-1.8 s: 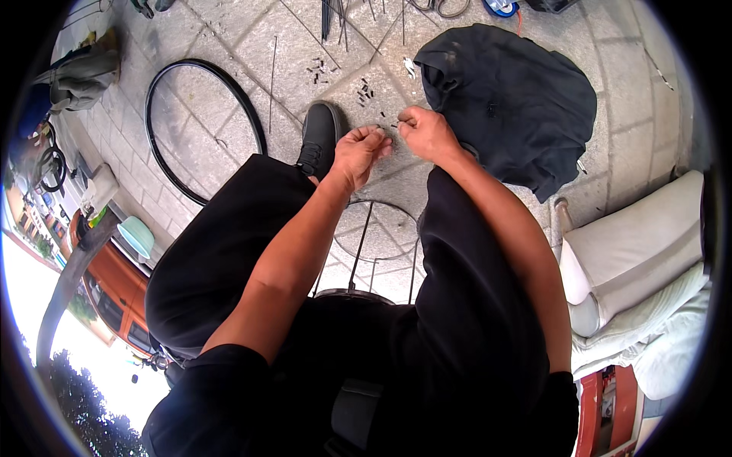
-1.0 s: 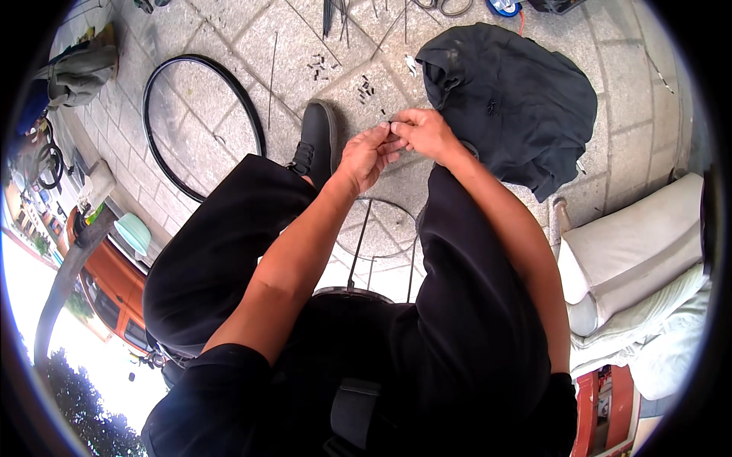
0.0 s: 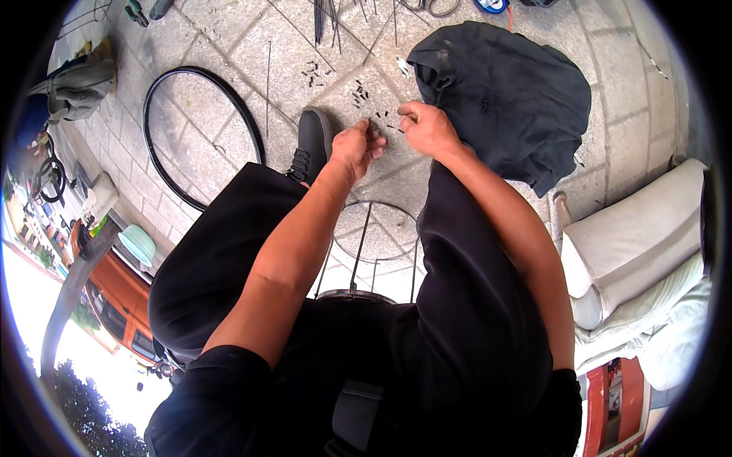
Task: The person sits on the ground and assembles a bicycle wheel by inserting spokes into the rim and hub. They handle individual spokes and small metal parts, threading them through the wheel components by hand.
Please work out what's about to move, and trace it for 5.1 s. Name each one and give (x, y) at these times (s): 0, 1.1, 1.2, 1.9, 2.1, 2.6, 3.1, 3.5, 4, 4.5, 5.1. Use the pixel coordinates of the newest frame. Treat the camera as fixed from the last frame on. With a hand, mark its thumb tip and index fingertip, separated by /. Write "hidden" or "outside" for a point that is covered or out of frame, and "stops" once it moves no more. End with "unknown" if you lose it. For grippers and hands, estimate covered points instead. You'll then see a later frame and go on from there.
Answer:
left hand: (363, 119)/(372, 127) (380, 154)/(392, 157) (380, 154)/(392, 156) (376, 139)/(382, 142) (375, 137)/(380, 139) (398, 144)/(395, 136) (392, 141)/(389, 133) (396, 165)/(395, 161) (406, 163)/(404, 157) (409, 162)/(406, 156) (412, 163)/(410, 159)
right hand: (404, 118)/(403, 110) (393, 159)/(393, 150) (393, 159)/(393, 149) (400, 145)/(403, 139) (423, 140)/(424, 135) (458, 136)/(459, 132) (492, 127)/(493, 123) (495, 116)/(500, 106) (490, 115)/(493, 107) (492, 114)/(492, 106) (496, 109)/(500, 105)

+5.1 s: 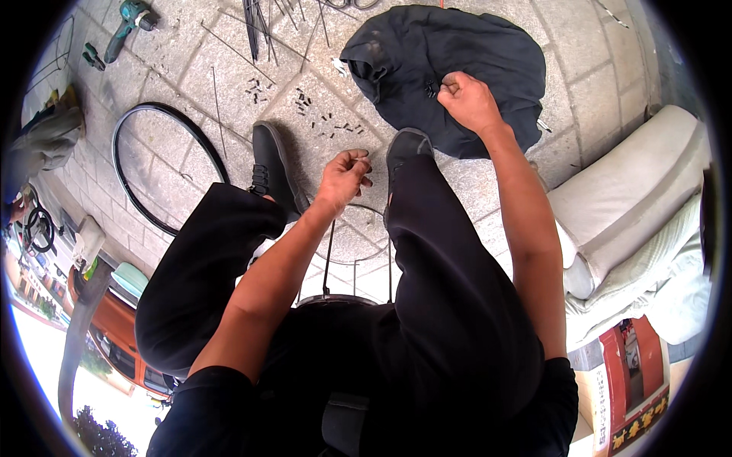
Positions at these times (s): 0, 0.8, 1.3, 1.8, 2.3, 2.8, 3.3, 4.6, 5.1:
bunch of small black spoke nipples: (431, 90) (431, 90) (431, 90) (431, 90) (431, 90) (427, 90) (426, 89) (417, 98) (414, 104)
left hand: (367, 160)/(366, 156) (365, 158)/(365, 155) (366, 161)/(366, 159) (366, 163)/(366, 161) (394, 117)/(390, 111) (417, 104)/(416, 93) (417, 100)/(411, 90) (408, 103)/(404, 100) (408, 106)/(412, 98)
right hand: (444, 90)/(448, 85) (397, 116)/(400, 108) (393, 111)/(402, 109) (354, 120)/(356, 111) (431, 98)/(435, 84) (431, 98)/(431, 80) (432, 96)/(432, 78) (431, 107)/(431, 91) (416, 106)/(416, 90)

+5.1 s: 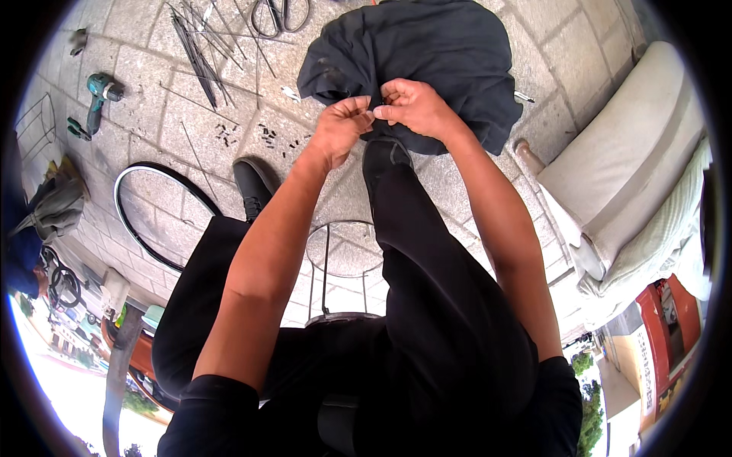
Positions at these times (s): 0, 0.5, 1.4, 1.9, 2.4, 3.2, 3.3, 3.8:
black cloth garment: (412, 65) (412, 66) (412, 67) (414, 68) (417, 66) (465, 45) stops
left hand: (371, 113)/(374, 104) (371, 115)/(373, 104) (367, 118)/(374, 107) (363, 120)/(373, 106) (360, 113)/(371, 100) (374, 27)/(388, 10) (258, 115)/(273, 85) (292, 392)/(284, 372)
right hand: (377, 112)/(377, 94) (384, 104)/(380, 96) (375, 114)/(375, 106) (378, 114)/(372, 108) (392, 112)/(384, 107) (390, 138)/(380, 134) (374, 135)/(363, 132) (329, 92)/(326, 88)

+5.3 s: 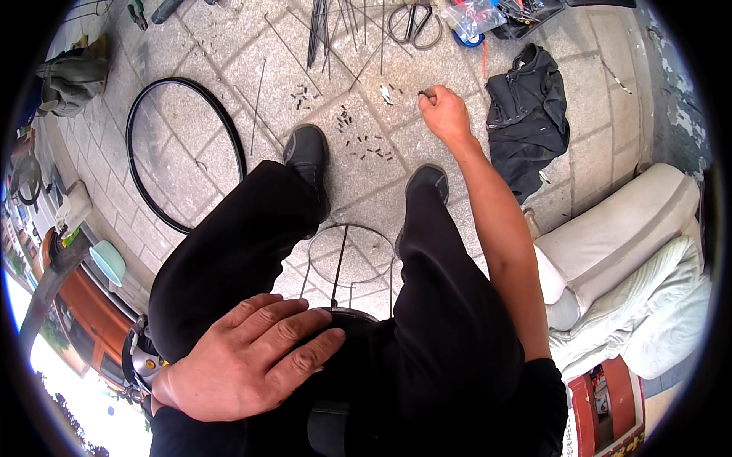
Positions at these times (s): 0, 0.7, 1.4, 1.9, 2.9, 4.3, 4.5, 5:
bunch of small black spoke nipples: (427, 95) (410, 122) (405, 102) (409, 108) (407, 112) (408, 110) (407, 114) (407, 95)
left hand: (318, 366)/(332, 334) (404, 120)/(404, 124) (399, 104)/(400, 101) (407, 112)/(407, 103) (402, 113)/(401, 110) (406, 113)/(400, 109) (406, 120)/(400, 115) (388, 99)/(384, 91)
right hand: (421, 98)/(427, 95) (409, 130)/(410, 125) (411, 101)/(411, 105) (411, 105)/(412, 103) (414, 123)/(415, 112) (413, 109)/(413, 111) (409, 117)/(409, 121) (415, 105)/(415, 99)

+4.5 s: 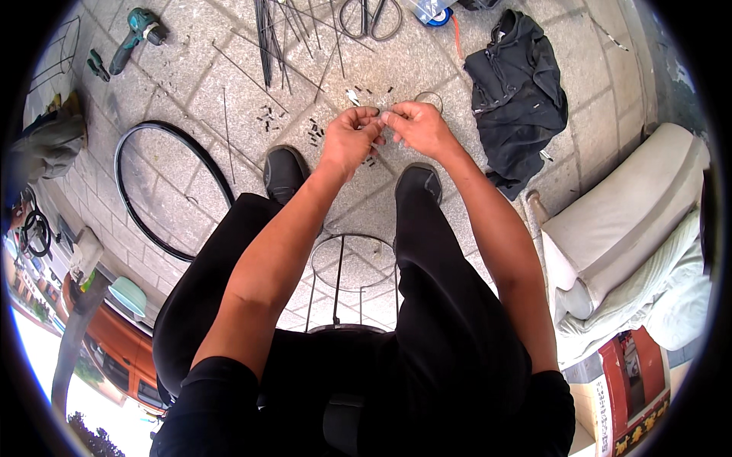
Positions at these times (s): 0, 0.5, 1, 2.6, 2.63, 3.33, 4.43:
black cloth garment: (516, 97) (516, 97) (516, 97) (516, 97) (520, 86) (518, 96) (553, 111)
bunch of small black spoke nipples: (380, 115) (376, 93) stops
left hand: (382, 120)/(376, 114) (359, 101)/(354, 93) (367, 92)/(365, 78) (257, 359)/(242, 320) (254, 357)/(238, 317) (247, 353)/(236, 313) (246, 340)/(243, 308)
right hand: (384, 117)/(387, 120) (391, 101)/(391, 94) (419, 117)/(416, 113) (462, 111)/(469, 105) (487, 108)/(496, 102) (544, 126)/(543, 120) (538, 136)/(560, 133)

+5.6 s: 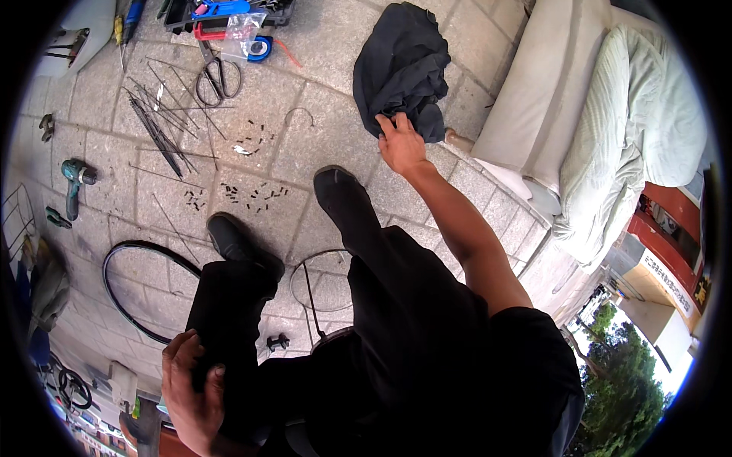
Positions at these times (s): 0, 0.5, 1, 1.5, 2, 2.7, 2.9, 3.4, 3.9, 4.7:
black cloth garment: (401, 71) (393, 72) (385, 85) stops
left hand: (217, 369)/(195, 339) (230, 370)/(200, 341) (234, 373)/(207, 343) (234, 376)/(206, 346) stops
right hand: (384, 138)/(379, 118) (404, 112)/(406, 92) (297, 147)/(282, 128) (291, 164)/(270, 144) (289, 170)/(272, 148) (309, 198)/(295, 184) (307, 203)/(291, 189) (301, 214)/(282, 203) (294, 209)/(274, 191) (285, 221)/(260, 207)

